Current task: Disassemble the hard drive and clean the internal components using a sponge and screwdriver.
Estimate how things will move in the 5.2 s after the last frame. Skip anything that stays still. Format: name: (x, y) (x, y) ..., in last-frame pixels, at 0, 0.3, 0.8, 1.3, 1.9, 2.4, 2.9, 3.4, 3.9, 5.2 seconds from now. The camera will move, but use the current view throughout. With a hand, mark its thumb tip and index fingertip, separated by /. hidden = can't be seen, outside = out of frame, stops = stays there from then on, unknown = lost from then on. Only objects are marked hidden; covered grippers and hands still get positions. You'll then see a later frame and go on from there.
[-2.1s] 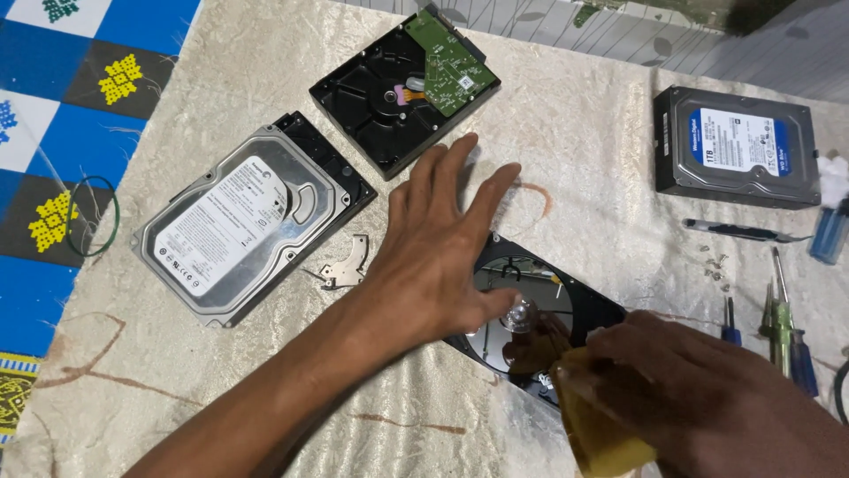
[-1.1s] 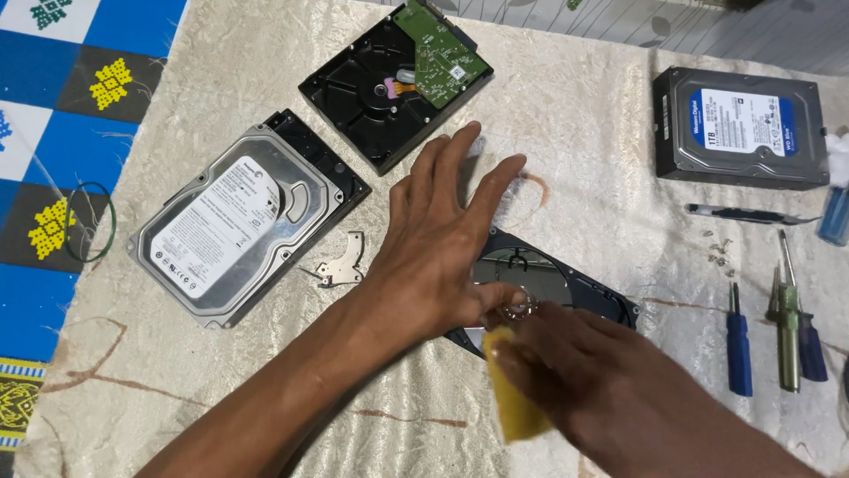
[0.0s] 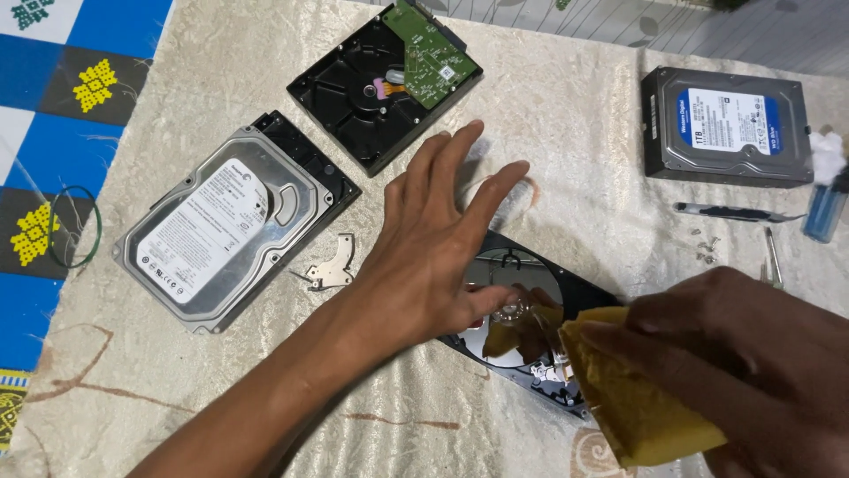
yellow sponge: (637, 392) (624, 378) (617, 394) (581, 373) (577, 378) (572, 376) (579, 377) (485, 382) (542, 405) (544, 406)
left hand: (507, 300)/(521, 167) (500, 310)/(531, 171) (514, 299)/(530, 187) (513, 301)/(528, 195) stops
right hand: (639, 415)/(591, 312) (674, 349)/(587, 311) (620, 412)/(562, 327) (598, 408)/(530, 301) (595, 400)/(534, 303) (593, 394)/(535, 299) (603, 396)/(539, 294) (489, 464)/(478, 345) outside/(524, 364) (554, 404)/(524, 363)

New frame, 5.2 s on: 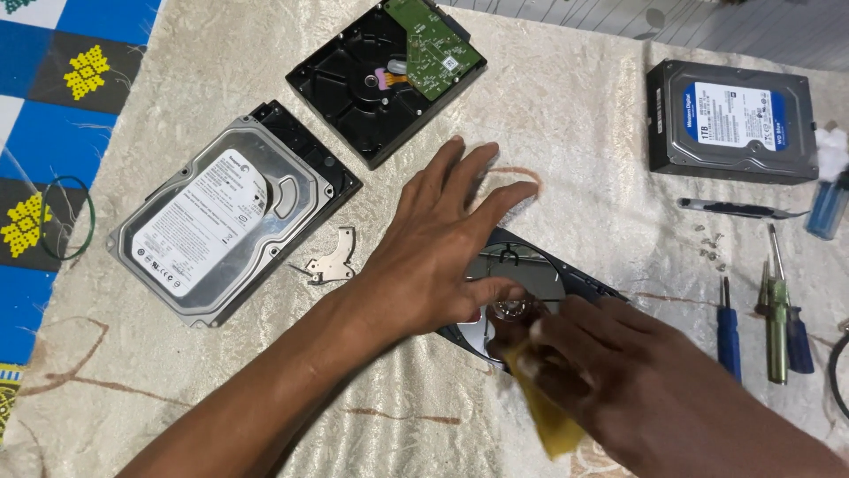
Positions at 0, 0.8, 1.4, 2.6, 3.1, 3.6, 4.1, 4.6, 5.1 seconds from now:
yellow sponge: (547, 402) (491, 374) (541, 405) (512, 389) (718, 318) (731, 249) (719, 241) (697, 167) (632, 174)
open hard drive with exposed platter: (531, 315) (529, 305) (533, 314) (536, 314) (544, 326) stops
left hand: (512, 299)/(533, 188) (502, 299)/(524, 179) (512, 304)/(526, 177) (519, 300)/(533, 186) (512, 216)/(508, 164) (520, 208)/(497, 225) (526, 215)/(511, 195) (537, 234)/(532, 179) (544, 246)/(537, 184)
right hand: (556, 401)/(526, 360) (506, 373)/(479, 335) (539, 436)/(521, 358) (533, 385)/(496, 347) (746, 332)/(703, 257) (724, 260)/(765, 235) (714, 268)/(797, 218) (720, 212)/(753, 164) (651, 227)/(683, 171)

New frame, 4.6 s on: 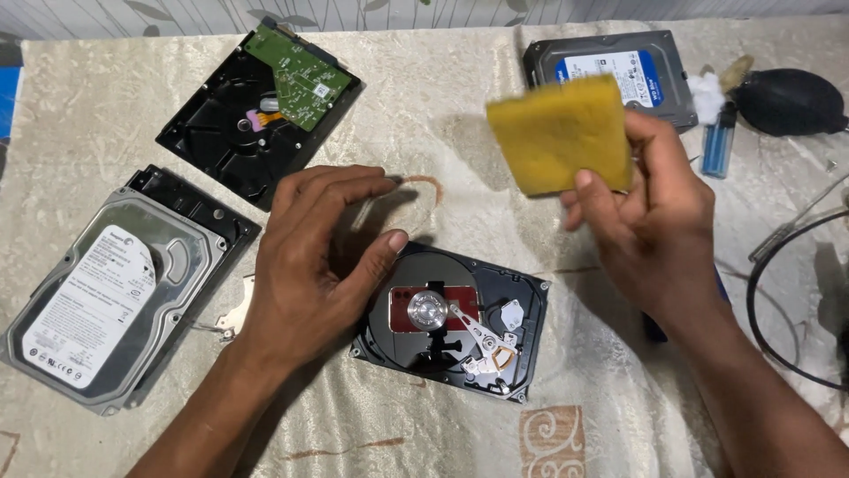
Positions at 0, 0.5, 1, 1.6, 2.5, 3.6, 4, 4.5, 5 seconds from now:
yellow sponge: (560, 135) (512, 153) (504, 150) stops
open hard drive with exposed platter: (451, 321) (451, 321) (454, 318) (462, 318) (462, 308) (459, 305) (459, 306) (453, 306) (437, 306)
screwdriver with dark navy handle: (716, 276) (716, 276) (716, 276) (716, 276) (716, 276) (716, 276) (698, 247) (737, 231) (578, 316)
left hand: (403, 239)/(389, 186) (411, 249)/(397, 189) (417, 404)/(454, 226) (415, 383)/(463, 225) (418, 371)/(462, 217) (415, 371)/(461, 217) (414, 371)/(462, 217) (401, 376)/(450, 216) (411, 366)/(438, 215)
right hand: (584, 175)/(603, 123) (538, 201)/(551, 142) (567, 200)/(561, 150) (598, 217)/(588, 180) (692, 198)/(686, 195) (698, 252)/(718, 248) (708, 263)/(716, 272) (726, 250)/(757, 256) (596, 337)/(597, 292)

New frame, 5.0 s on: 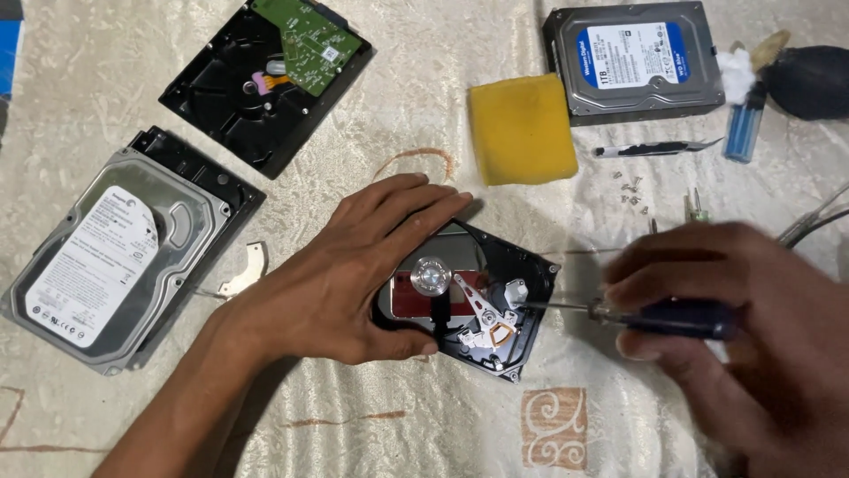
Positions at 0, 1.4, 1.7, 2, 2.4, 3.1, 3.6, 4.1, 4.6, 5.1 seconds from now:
screwdriver with dark navy handle: (621, 313) (570, 329) (574, 331) (574, 332) (571, 330) (572, 335) (567, 334) (564, 343) (544, 345) (546, 345)
left hand: (431, 354)/(467, 201) (418, 363)/(467, 209) (418, 362)/(467, 207) (421, 358)/(466, 204) (433, 335)/(461, 196) (447, 315)/(459, 187) (435, 234)/(405, 239) (422, 296)/(450, 288) (450, 373)/(469, 343) (451, 376)/(473, 350)
right hand: (635, 336)/(637, 288) (567, 345)/(572, 313) (579, 348)/(578, 315) (580, 349)/(587, 309) (577, 348)/(582, 308) (584, 365)/(579, 310) (570, 358)/(570, 320) (556, 362)/(560, 332) (535, 364)/(557, 341) (550, 389)/(571, 325)

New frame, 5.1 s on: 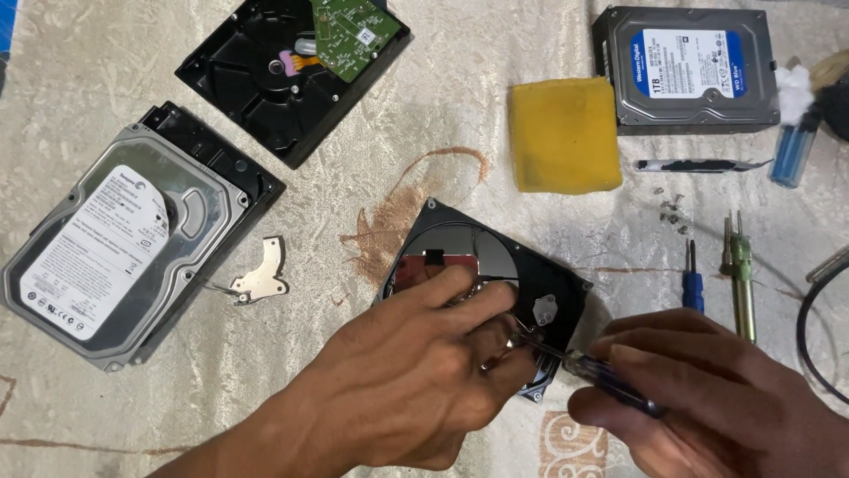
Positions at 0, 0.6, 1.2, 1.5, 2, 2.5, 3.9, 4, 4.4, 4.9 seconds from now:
screwdriver with dark navy handle: (584, 366) (582, 360) (581, 360) (581, 359) (578, 353) hidden (580, 343) (574, 343) (591, 344) (593, 347)
left hand: (476, 390)/(502, 365) (483, 402)/(477, 371) (488, 411)/(486, 370) (480, 409)/(487, 375) (486, 412)/(486, 379) (491, 403)/(475, 376) (498, 407)/(493, 360) (504, 403)/(499, 359) (504, 398)/(502, 354) (505, 401)/(496, 362)
right hand: (580, 411)/(615, 350) (569, 405)/(608, 343) (570, 404)/(613, 342) (580, 420)/(601, 342) (586, 412)/(592, 340) (702, 461)/(567, 404) (549, 402)/(568, 351) (562, 394)/(577, 327) (546, 414)/(624, 306) (556, 414)/(653, 293)

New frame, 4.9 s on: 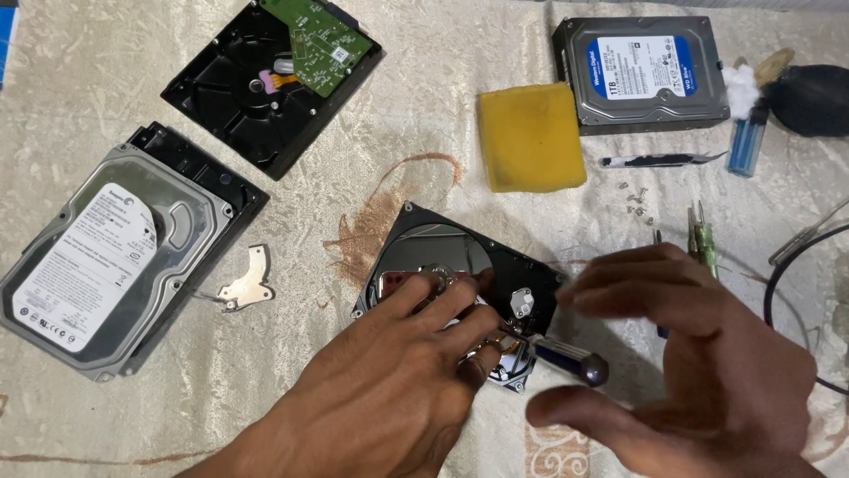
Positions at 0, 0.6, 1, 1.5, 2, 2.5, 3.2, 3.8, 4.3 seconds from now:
open hard drive with exposed platter: (459, 297) (460, 301) (467, 283) (470, 270) stops
screwdriver with dark navy handle: (544, 349) (544, 351) (554, 314) (560, 283) (561, 281) (559, 280) (555, 279) (549, 283) (540, 273)
left hand: (475, 408)/(467, 370) (462, 375)/(472, 353) (492, 336)/(523, 309) (495, 326)/(524, 285) (492, 333)/(521, 284) (491, 320)/(521, 282) (494, 325)/(510, 293) (496, 333)/(516, 292) (488, 332)/(522, 285)
right hand: (514, 416)/(593, 294) (501, 386)/(568, 309) (525, 350)/(574, 299) (576, 307)/(591, 223) (567, 333)/(617, 197) (613, 288)/(557, 283) (526, 327)/(555, 230) (530, 349)/(574, 245) (573, 336)/(547, 243)

